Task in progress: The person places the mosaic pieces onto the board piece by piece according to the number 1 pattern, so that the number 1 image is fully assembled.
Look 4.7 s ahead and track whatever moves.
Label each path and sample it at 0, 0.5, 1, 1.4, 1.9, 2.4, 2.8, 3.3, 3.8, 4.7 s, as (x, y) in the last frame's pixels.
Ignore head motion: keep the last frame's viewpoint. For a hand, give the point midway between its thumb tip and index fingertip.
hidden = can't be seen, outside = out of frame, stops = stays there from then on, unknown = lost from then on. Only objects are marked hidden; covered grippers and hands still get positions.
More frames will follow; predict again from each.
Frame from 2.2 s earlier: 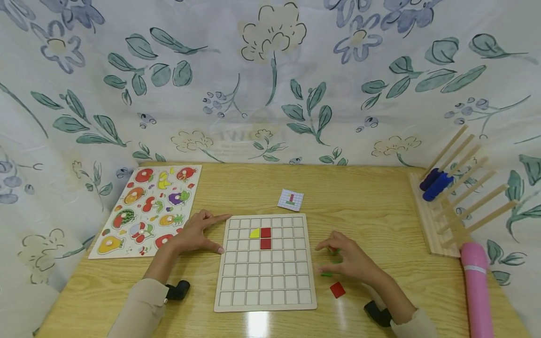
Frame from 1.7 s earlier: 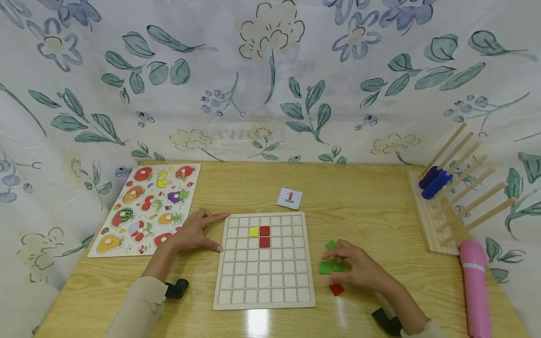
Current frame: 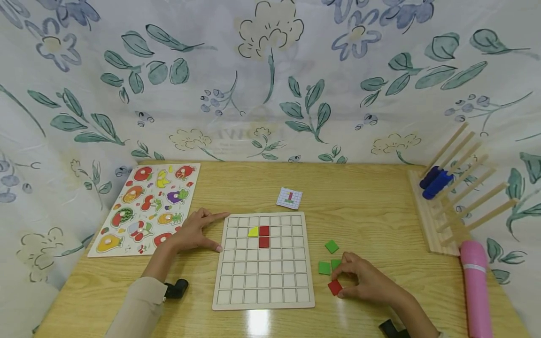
red square tile: (336, 287) (334, 284) (329, 278) (323, 270) (313, 265) (304, 262) (295, 259) (285, 256) (275, 254) (266, 252)
right hand: (327, 290) (327, 288) (323, 281) (316, 274) (306, 269) (299, 266) (289, 263) (280, 260) (269, 258) (260, 256)

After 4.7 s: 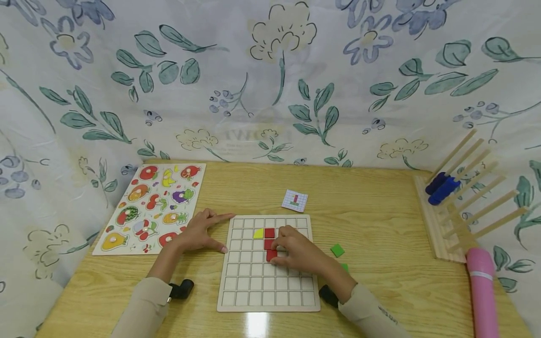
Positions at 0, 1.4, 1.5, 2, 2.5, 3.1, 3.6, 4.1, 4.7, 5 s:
green square tile: (337, 251) (337, 251) (337, 251) (337, 251) (337, 251) (338, 250) (337, 249) (334, 247) (325, 248) (320, 249)
right hand: (266, 258) (285, 249) (291, 248) (319, 248) (326, 251) (330, 254) (331, 252) (329, 251) (320, 252) (315, 253)

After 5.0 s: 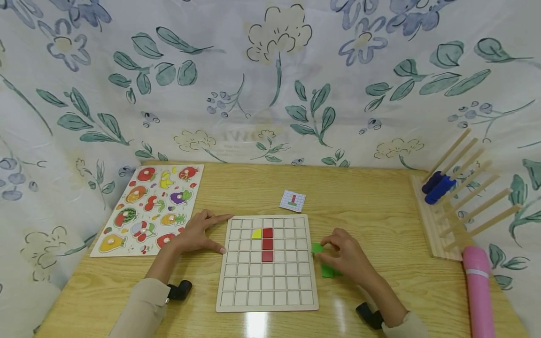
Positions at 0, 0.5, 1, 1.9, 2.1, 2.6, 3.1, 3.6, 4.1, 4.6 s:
green square tile: (317, 249) (305, 250) (292, 254) (267, 261) (263, 262) (256, 264) (256, 268) stops
right hand: (313, 253) (300, 256) (287, 259) (261, 265) (257, 266) (252, 268) (251, 271) (250, 272) (262, 263) (284, 261)

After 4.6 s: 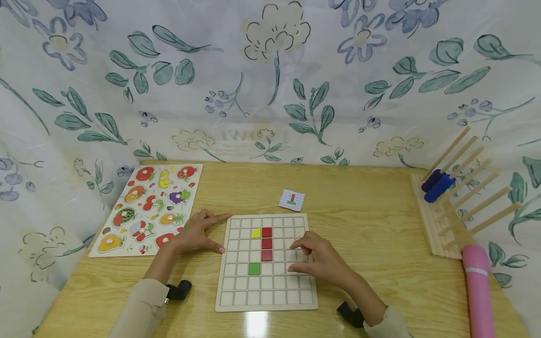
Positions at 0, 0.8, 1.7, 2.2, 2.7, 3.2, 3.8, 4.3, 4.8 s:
green square tile: (339, 267) (339, 267) (339, 267) (340, 267) (341, 267) (337, 264) (322, 261) (308, 263) (294, 266)
right hand: (284, 260) (307, 266) (330, 268) (332, 270) (332, 270) (329, 267) (313, 265) (298, 267) (286, 269)

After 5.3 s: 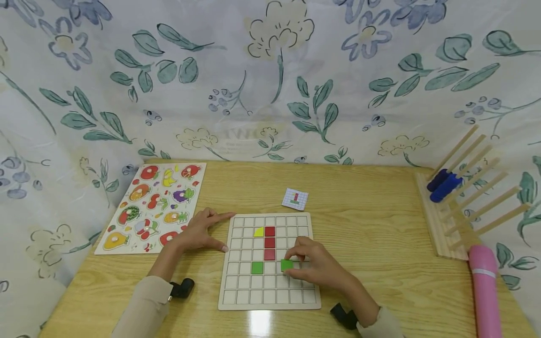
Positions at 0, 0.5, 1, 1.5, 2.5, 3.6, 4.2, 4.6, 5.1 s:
green square tile: (287, 266) (278, 264) (270, 262) (271, 267) stops
right hand: (279, 269) (269, 267) (262, 264) (264, 269) (271, 266) (319, 269) stops

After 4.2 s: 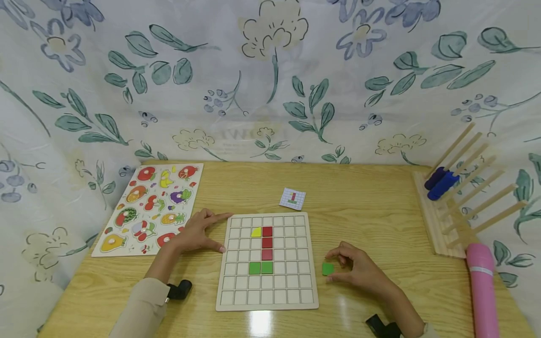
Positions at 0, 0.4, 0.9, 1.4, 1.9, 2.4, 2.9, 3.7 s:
green square tile: (328, 269) (327, 268) (328, 267) (328, 265) (324, 262) (314, 261) (303, 263) (280, 266)
right hand: (319, 270) (318, 271) (319, 271) (319, 269) (316, 265) (306, 265) (294, 266) (273, 270)

